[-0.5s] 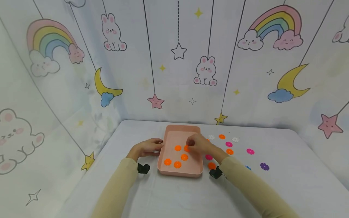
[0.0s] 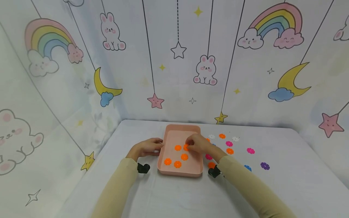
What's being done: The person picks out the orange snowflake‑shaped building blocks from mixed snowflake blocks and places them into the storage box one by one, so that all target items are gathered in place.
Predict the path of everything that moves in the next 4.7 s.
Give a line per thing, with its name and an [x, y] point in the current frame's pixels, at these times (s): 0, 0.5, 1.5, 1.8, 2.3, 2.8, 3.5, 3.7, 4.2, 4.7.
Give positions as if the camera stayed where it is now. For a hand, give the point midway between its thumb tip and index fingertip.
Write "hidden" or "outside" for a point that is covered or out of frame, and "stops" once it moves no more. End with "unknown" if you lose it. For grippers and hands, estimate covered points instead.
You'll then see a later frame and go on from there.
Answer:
orange snowflake block: [230, 151] [230, 151] [230, 151] [230, 151] [230, 151] [230, 151] [229, 151] [227, 151] [213, 146] [194, 143]
right hand: [188, 147] [188, 146] [217, 148] [229, 149] [233, 153] [233, 152] [233, 151] [230, 150] [216, 146] [197, 142]

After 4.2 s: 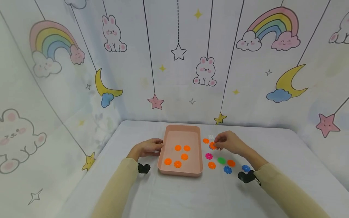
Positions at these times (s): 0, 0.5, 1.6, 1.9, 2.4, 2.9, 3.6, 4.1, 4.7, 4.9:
orange snowflake block: [213, 146] [194, 143] [172, 142] stops
right hand: [215, 145] [197, 142] [175, 141] [175, 141] [183, 137] [207, 134] [225, 135] stops

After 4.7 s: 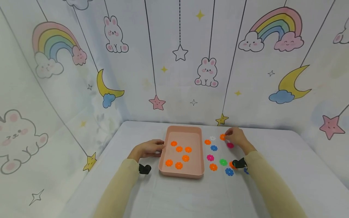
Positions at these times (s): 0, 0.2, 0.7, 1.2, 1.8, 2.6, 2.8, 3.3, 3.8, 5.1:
orange snowflake block: [222, 137] [222, 138] [215, 136] [198, 139] [177, 151] [175, 155] stops
right hand: [226, 137] [226, 137] [219, 136] [201, 139] [180, 150] [178, 154] [178, 154] [187, 145] [211, 143] [236, 165]

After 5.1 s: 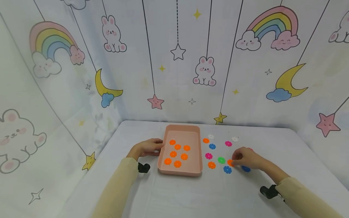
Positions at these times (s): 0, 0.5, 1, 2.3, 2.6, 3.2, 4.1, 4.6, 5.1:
orange snowflake block: [230, 163] [230, 163] [230, 163] [198, 138] [189, 136] [182, 137] [182, 139] stops
right hand: [234, 163] [233, 164] [232, 163] [200, 138] [192, 135] [186, 135] [186, 137] [196, 132] [210, 137]

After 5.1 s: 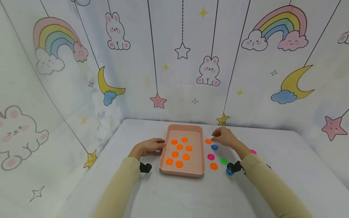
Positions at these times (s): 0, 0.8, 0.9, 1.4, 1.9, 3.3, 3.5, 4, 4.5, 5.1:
orange snowflake block: [208, 141] [208, 141] [208, 141] [208, 141] [209, 139] [192, 141] stops
right hand: [213, 138] [210, 141] [210, 142] [211, 141] [212, 139] [194, 141] [194, 141] [197, 138] [211, 143] [219, 162]

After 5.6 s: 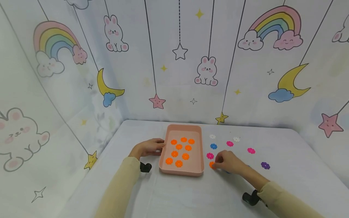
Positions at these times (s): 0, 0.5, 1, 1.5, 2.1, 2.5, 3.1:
orange snowflake block: [212, 165] [211, 165] [211, 165] [203, 154] [189, 158] [190, 164] [190, 164]
right hand: [215, 166] [214, 166] [214, 164] [206, 154] [192, 159] [192, 164] [191, 163]

